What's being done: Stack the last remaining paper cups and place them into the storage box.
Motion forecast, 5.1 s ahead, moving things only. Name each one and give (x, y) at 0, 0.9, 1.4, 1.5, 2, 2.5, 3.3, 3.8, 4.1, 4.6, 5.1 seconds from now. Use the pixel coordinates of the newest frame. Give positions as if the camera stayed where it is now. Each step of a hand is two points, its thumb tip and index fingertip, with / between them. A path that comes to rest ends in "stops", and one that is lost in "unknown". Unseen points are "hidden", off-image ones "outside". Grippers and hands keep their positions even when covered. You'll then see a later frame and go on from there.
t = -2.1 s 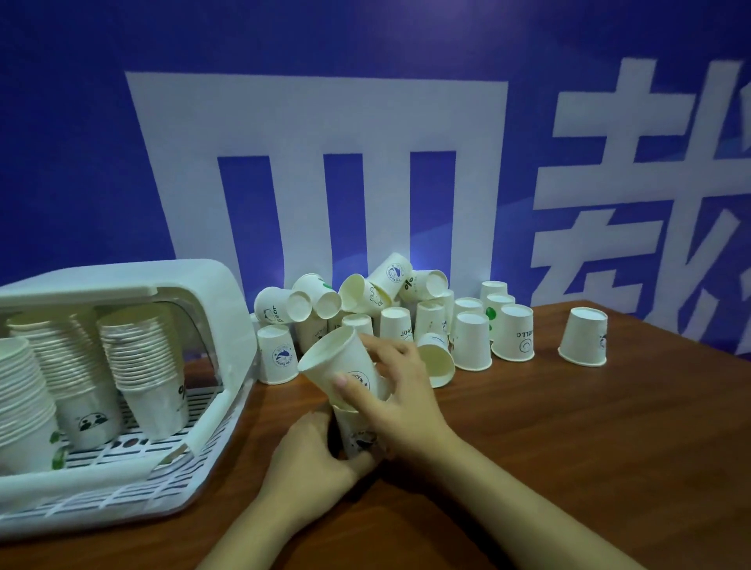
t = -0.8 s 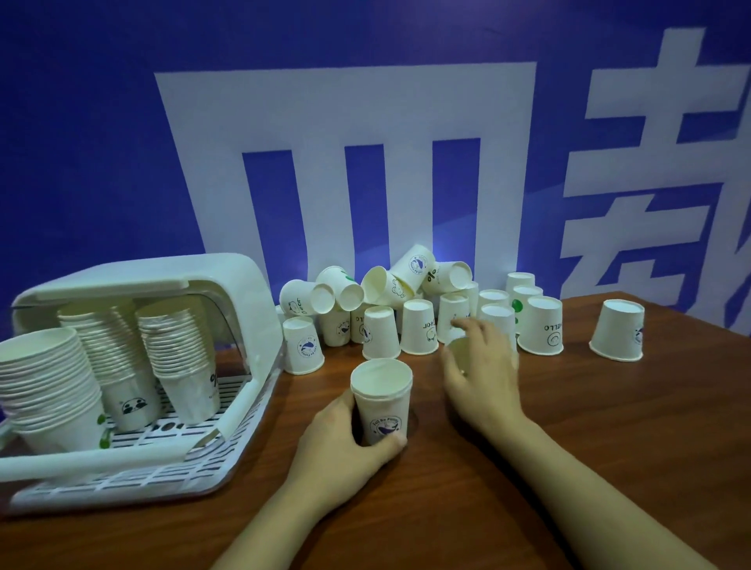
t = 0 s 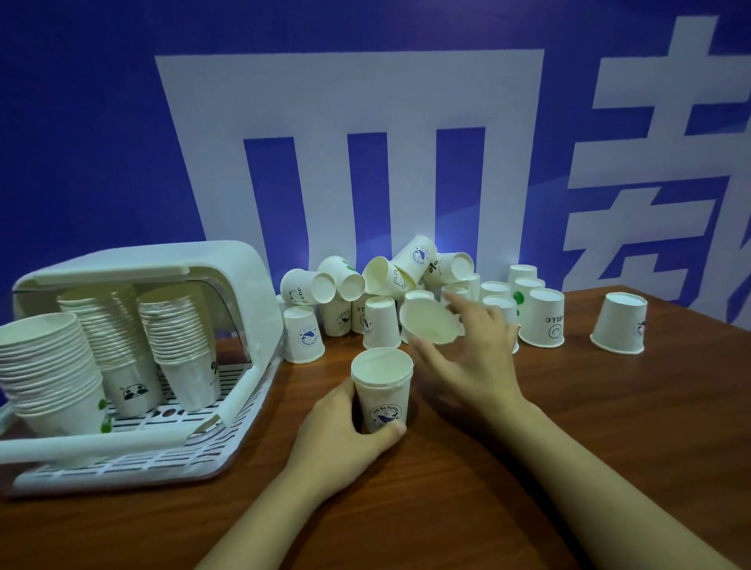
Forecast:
white paper cup with blue print: (431, 328) (382, 361) hidden hidden hidden hidden hidden hidden hidden hidden hidden
paper cup with percent sign: (502, 320) (502, 320) (502, 320) (492, 320) (457, 349) (394, 278) (353, 344) (378, 354) hidden hidden hidden
paper cup with bear print: (418, 301) (418, 301) (418, 301) (418, 301) (418, 301) (418, 301) (418, 301) (418, 301) (418, 301) (418, 301) (422, 332)
left hand: (408, 423)/(383, 379) (410, 422)/(386, 385) (408, 421)/(385, 386) (408, 420)/(384, 384) (409, 421)/(387, 381) (410, 421)/(385, 372) (404, 421)/(383, 389) (408, 420)/(384, 377) (409, 420)/(384, 377) (404, 421)/(384, 375) (411, 417)/(388, 364)
right hand: (415, 338)/(442, 294) (377, 354)/(375, 318) (468, 317)/(481, 287) (474, 329)/(495, 292) (454, 345)/(478, 354) (402, 300)/(401, 289) (377, 364)/(375, 304) (414, 347)/(408, 346) (423, 346)/(403, 347) (411, 330)/(417, 339) (412, 332)/(442, 304)

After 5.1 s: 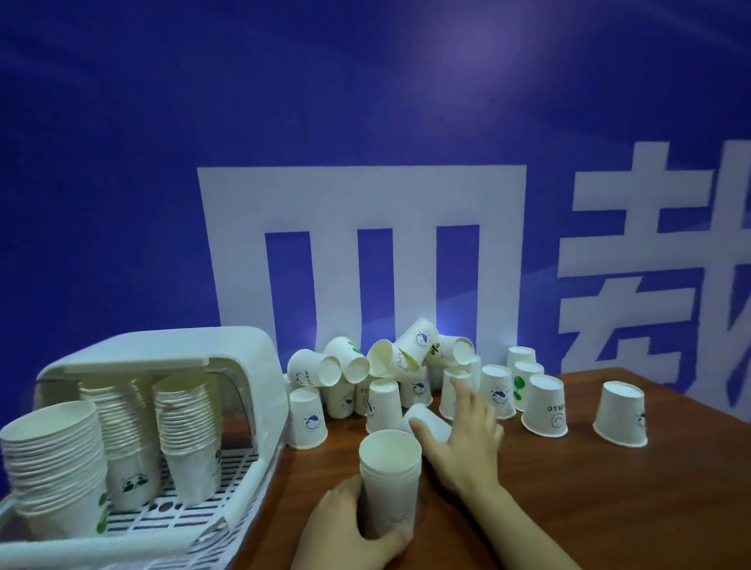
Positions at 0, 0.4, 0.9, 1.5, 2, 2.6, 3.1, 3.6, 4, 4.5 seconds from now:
stack of paper cups with whale-logo base cup: (391, 483) (391, 485) (390, 494) (396, 483) (401, 479) (407, 484) (404, 482) (405, 483) (409, 488) (409, 496)
paper cup with bear print: (428, 428) (439, 377) (390, 429) hidden hidden hidden hidden hidden hidden hidden
paper cup with HELLO smiley: (544, 405) (544, 405) (544, 405) (544, 405) (541, 403) (526, 411) (509, 426) (472, 385) (421, 413) (406, 442)
left hand: (418, 521)/(394, 459) (413, 527)/(388, 482) (411, 527)/(388, 481) (420, 527)/(389, 482) (425, 518)/(392, 489) (432, 527)/(398, 493) (433, 528)/(401, 490) (430, 527)/(398, 496) stops
right hand: (417, 421)/(445, 390) (419, 387)/(444, 371) (386, 440)/(402, 409) (468, 437)/(466, 402) (515, 420)/(539, 374) (500, 433)/(536, 379) (491, 428)/(521, 413) (456, 405)/(487, 379) (411, 438)/(414, 413) (408, 464)/(439, 391)

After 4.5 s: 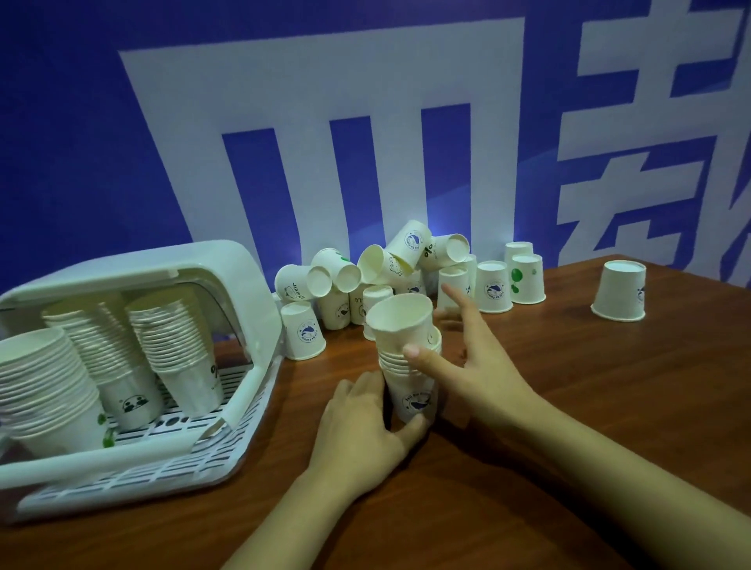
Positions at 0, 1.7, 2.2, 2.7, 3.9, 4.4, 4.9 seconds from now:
stack of paper cups with whale-logo base cup: (411, 384) hidden (337, 363) (339, 366) hidden hidden (343, 354)
paper cup with bear print: (302, 282) (315, 260) (302, 306) (311, 312) hidden hidden hidden
paper cup with bear print: (277, 306) (277, 306) (277, 306) (277, 306) (277, 306) (280, 305) (304, 240)
right hand: (405, 349)/(434, 279) (324, 272)/(339, 251) (315, 324)/(323, 321) (316, 317)/(323, 270) (301, 288)/(273, 285) (279, 312)/(268, 286) (308, 252)/(330, 222)

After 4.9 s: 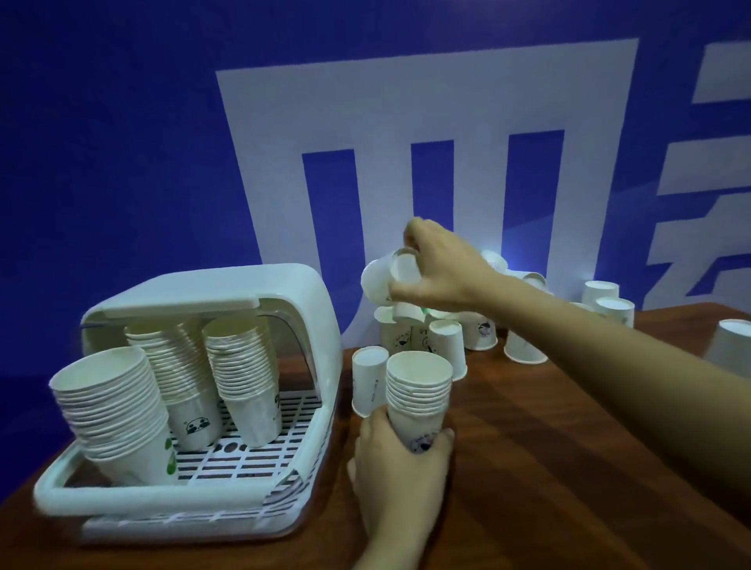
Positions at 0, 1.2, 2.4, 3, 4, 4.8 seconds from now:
stack of paper cups with whale-logo base cup: (418, 402) (429, 416) (454, 401) (525, 411) (519, 409) (519, 402)
paper cup with bear print: (391, 277) (452, 357) hidden hidden hidden hidden
paper cup with blue whale logo: (370, 381) (370, 381) (370, 381) (403, 365) (547, 371) hidden
paper cup with green leaf print: (408, 313) (408, 313) (408, 313) (408, 313) (408, 313) (415, 354)
left hand: (453, 420)/(407, 408) (458, 419)/(423, 412) (399, 433)/(366, 396) (417, 367)/(382, 372) (558, 362)/(517, 317) (426, 355)/(355, 341)
right hand: (386, 286)/(411, 255) (418, 391)/(423, 347) (435, 431)/(446, 379) (496, 430)/(515, 393) (499, 429)/(515, 391) (495, 416)/(510, 380)

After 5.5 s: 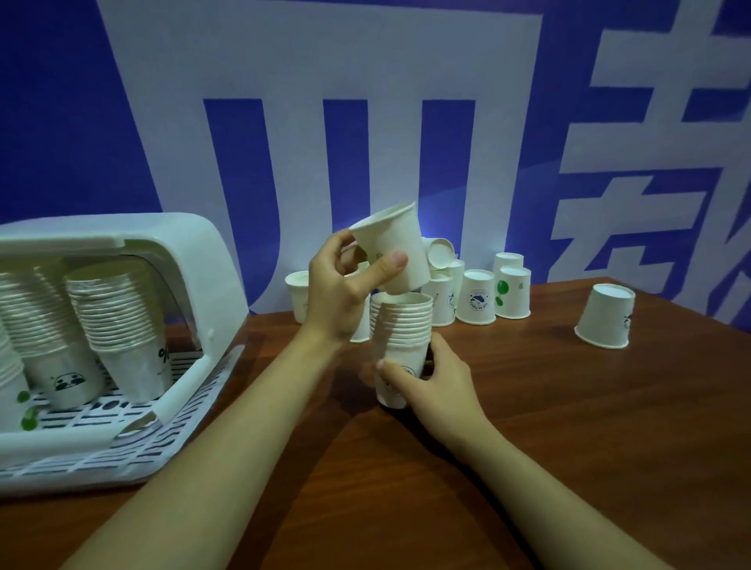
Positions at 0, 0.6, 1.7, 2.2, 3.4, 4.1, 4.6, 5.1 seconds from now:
stack of paper cups with whale-logo base cup: (400, 350) (404, 345) (406, 342) (405, 342) (476, 319) (499, 309) (448, 322) (431, 322)
paper cup with green leaf print: (393, 248) (405, 295) hidden hidden hidden hidden hidden hidden
paper cup with blue whale logo: (361, 322) (361, 322) (355, 327) (338, 249) hidden hidden hidden hidden
paper cup with line drawing: (365, 261) (365, 261) (365, 261) (365, 261) (365, 261) (429, 322) (390, 239) (422, 266)
left hand: (399, 259)/(375, 238) (349, 274)/(354, 279) (371, 334)/(338, 309) (349, 255)/(329, 250) (377, 318)/(377, 301) (459, 340)/(394, 286) (394, 236)/(358, 212) (442, 268)/(412, 229)
right hand: (380, 363)/(396, 336) (383, 366)/(405, 340) (382, 364)/(405, 335) (380, 362)/(404, 335) (443, 333)/(474, 323) (459, 332)/(494, 322) (428, 345)/(447, 328) (418, 360)/(432, 336)

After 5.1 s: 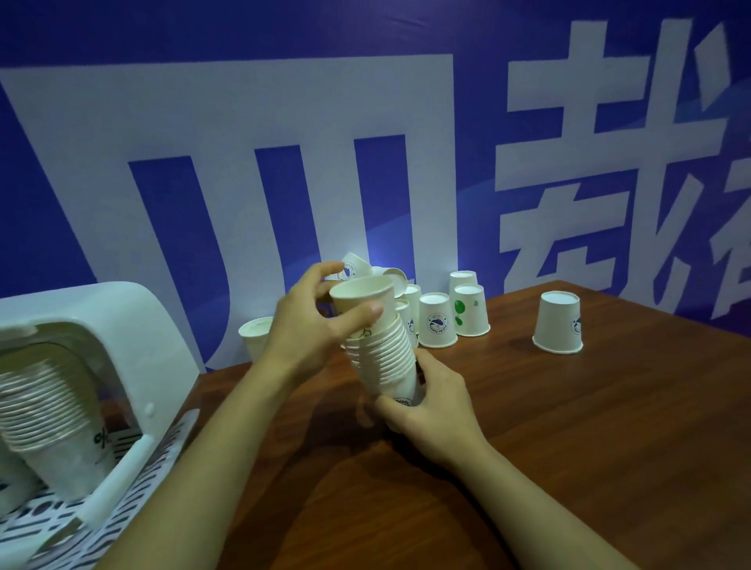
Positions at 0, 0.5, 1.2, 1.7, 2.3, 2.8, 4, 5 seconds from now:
paper cup with line drawing: (365, 306) (392, 321) hidden hidden hidden hidden hidden hidden
paper cup with blue whale logo: (257, 337) (257, 337) (249, 332) (369, 278) (383, 310) hidden hidden hidden
paper cup with HELLO smiley: (298, 339) (298, 339) (298, 339) (298, 339) (298, 339) (298, 339) (370, 280) (390, 305)
left hand: (384, 306)/(352, 268) (403, 304)/(402, 305) (270, 327)/(219, 330) (376, 282)/(340, 239) (385, 299)/(387, 302) (316, 345)/(299, 313) (398, 292)/(352, 267) (335, 289)/(338, 301)

